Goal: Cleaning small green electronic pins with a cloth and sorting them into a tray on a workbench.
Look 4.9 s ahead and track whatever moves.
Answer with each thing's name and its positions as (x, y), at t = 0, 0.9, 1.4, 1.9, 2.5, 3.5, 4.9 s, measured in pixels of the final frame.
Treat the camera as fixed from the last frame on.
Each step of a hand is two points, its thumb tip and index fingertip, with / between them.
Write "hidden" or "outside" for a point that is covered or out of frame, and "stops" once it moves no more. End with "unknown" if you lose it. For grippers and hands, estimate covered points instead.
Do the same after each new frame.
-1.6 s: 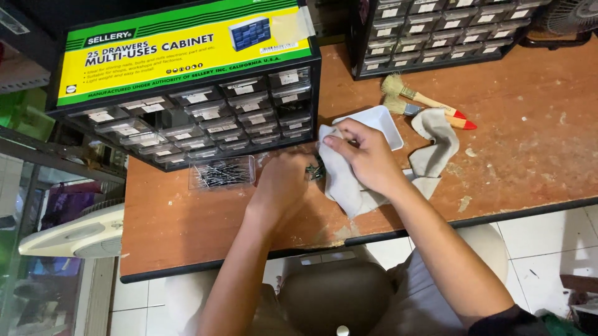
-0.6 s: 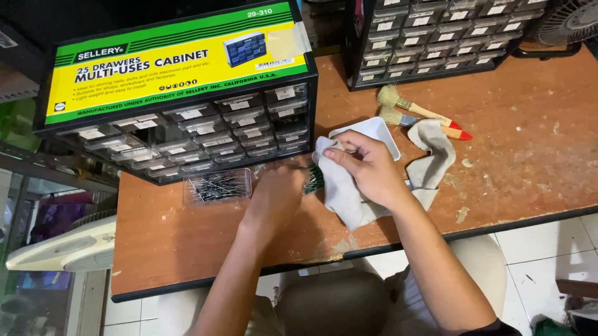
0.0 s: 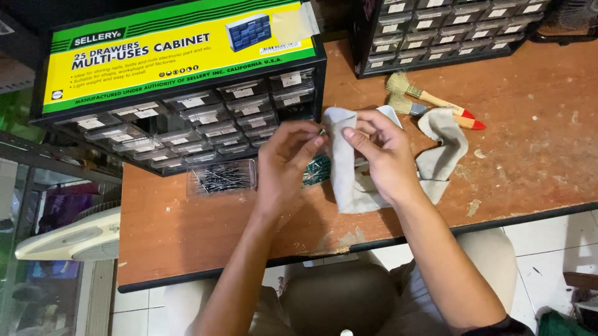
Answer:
long light grey cloth: (353, 187) (351, 188) (354, 189) (350, 182) (345, 160) (350, 181) (353, 182)
left hand: (321, 143)/(318, 128) (324, 146)/(323, 136) (330, 153)/(330, 131) (327, 143)/(323, 131) (284, 131)/(284, 123) (336, 158)/(324, 149) (330, 158)/(326, 145)
right hand: (343, 130)/(342, 117) (333, 151)/(342, 143) (330, 158)/(325, 149) (337, 144)/(355, 131) (364, 141)/(356, 132) (366, 151)/(342, 143) (341, 150)/(340, 147)

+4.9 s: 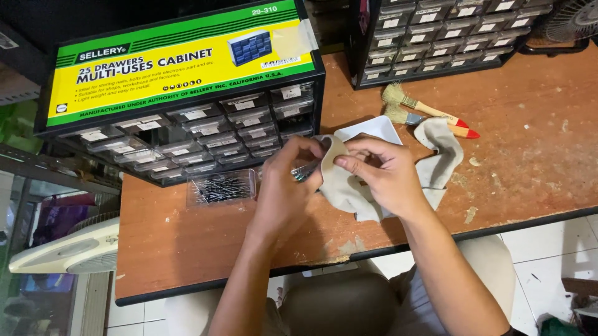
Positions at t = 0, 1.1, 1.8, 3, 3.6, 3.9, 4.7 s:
long light grey cloth: (351, 191) (351, 193) (353, 196) (346, 194) (350, 185) (350, 186) (406, 162)
left hand: (329, 167)/(324, 155) (330, 167)/(323, 154) (339, 161)/(325, 147) (329, 162)/(323, 148) (310, 146)/(312, 135) (326, 157)/(327, 145) (356, 151)/(355, 147)
right hand: (339, 160)/(338, 157) (341, 165)/(338, 156) (336, 164)/(344, 164) (336, 158)/(341, 163) (347, 143)/(350, 143) (343, 151)/(345, 148) (441, 117)/(444, 108)

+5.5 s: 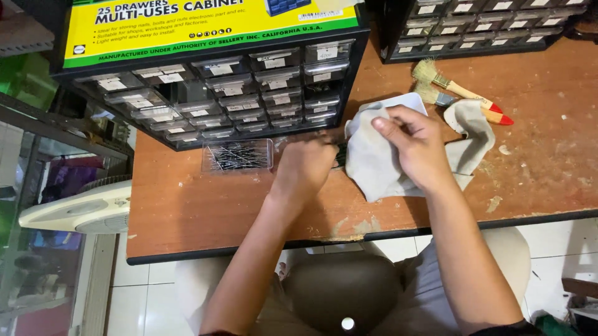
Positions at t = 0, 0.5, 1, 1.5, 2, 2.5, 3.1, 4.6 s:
long light grey cloth: (377, 163) (376, 166) (376, 165) (361, 176) stops
small green electronic pins: hidden hidden (331, 138) (345, 136) (347, 135) (343, 132) (353, 128) (346, 132)
left hand: (328, 161)/(325, 166) (326, 160)/(320, 164) (322, 149)/(326, 148) (331, 145)/(333, 145) (340, 151)/(338, 146) (343, 140)/(342, 138) (325, 129)/(329, 123) (343, 135)/(345, 132)
right hand: (370, 122)/(370, 122) (368, 126)/(367, 127) (382, 122)/(379, 121) (356, 137)/(348, 130) (352, 139)/(354, 137) (352, 134)/(351, 132) (361, 125)/(360, 123) (362, 134)/(361, 124)

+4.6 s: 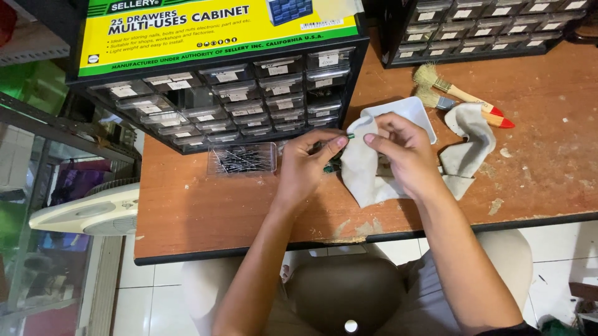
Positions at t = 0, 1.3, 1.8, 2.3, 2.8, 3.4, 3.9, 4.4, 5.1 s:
long light grey cloth: (364, 175) (372, 175) (370, 185) (375, 175) (381, 157) (341, 157) (412, 134) (445, 152) (403, 169)
small green electronic pins: (349, 136) (344, 145) (348, 159) (337, 145) (324, 130) (298, 120) (260, 112) (329, 127) (338, 144)
left hand: (345, 140)/(348, 136) (339, 152)/(341, 149) (343, 162)/(346, 162) (332, 150)/(334, 149) (320, 136)/(323, 133) (292, 131)/(296, 128) (258, 123)/(259, 115) (328, 136)/(329, 135) (333, 151)/(336, 150)
right hand: (364, 139)/(363, 128) (375, 146)/(366, 140) (367, 162)/(358, 142) (376, 161)/(366, 155) (387, 159)/(384, 147) (354, 183)/(365, 169) (499, 157)/(472, 139) unknown

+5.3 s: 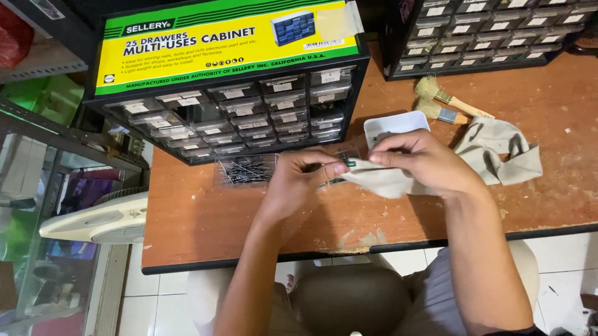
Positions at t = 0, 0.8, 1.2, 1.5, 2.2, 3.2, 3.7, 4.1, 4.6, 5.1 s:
long light grey cloth: (397, 181) (386, 154) (376, 180) (375, 181) (362, 170) (373, 181) (374, 185) (375, 176) (401, 173) (398, 173)
small green electronic pins: (348, 162) (353, 157) (355, 154) (354, 152) (352, 146) (361, 148) (365, 158) hidden hidden hidden
left hand: (345, 169)/(346, 169) (340, 154)/(342, 152) (354, 157)/(354, 154) (354, 156)/(355, 155) (349, 154)/(348, 148) (357, 157)/(357, 153) (361, 169)/(358, 163) (360, 156)/(359, 152) (362, 135)/(360, 135) (351, 136)/(354, 135)
right hand: (373, 156)/(367, 162) (385, 134)/(382, 124) (368, 163)/(355, 153) (363, 156)/(359, 153) (362, 144)/(359, 141) (370, 148)/(365, 142) (375, 157)/(367, 153) (376, 144)/(365, 141) (370, 130)/(368, 125) (366, 135)/(362, 132)

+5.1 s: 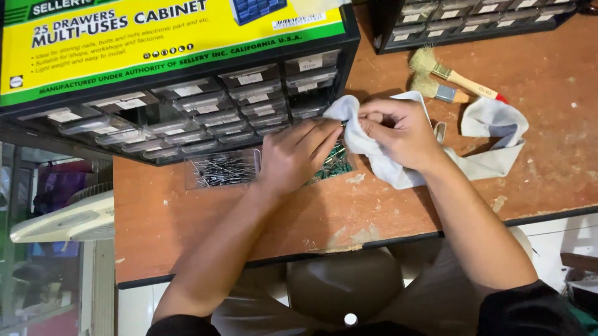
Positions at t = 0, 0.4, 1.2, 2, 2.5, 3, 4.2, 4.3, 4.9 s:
long light grey cloth: (391, 166) (391, 167) (395, 176) (390, 173) (448, 144) (418, 173) (378, 167) stops
left hand: (337, 128)/(340, 127) (337, 130)/(338, 130) (340, 130)/(345, 124) (338, 130)/(340, 124) (338, 131)/(336, 126) (346, 144)/(344, 132) (332, 138)/(335, 114) (329, 137)/(333, 115) (338, 138)/(325, 127)
right hand: (354, 124)/(350, 121) (352, 128)/(349, 121) (343, 135)/(346, 130) (343, 131)/(359, 135) (504, 85)/(481, 78) (369, 136)/(366, 133) (364, 120)/(367, 110) (357, 121)/(359, 111) (355, 125)/(354, 110)

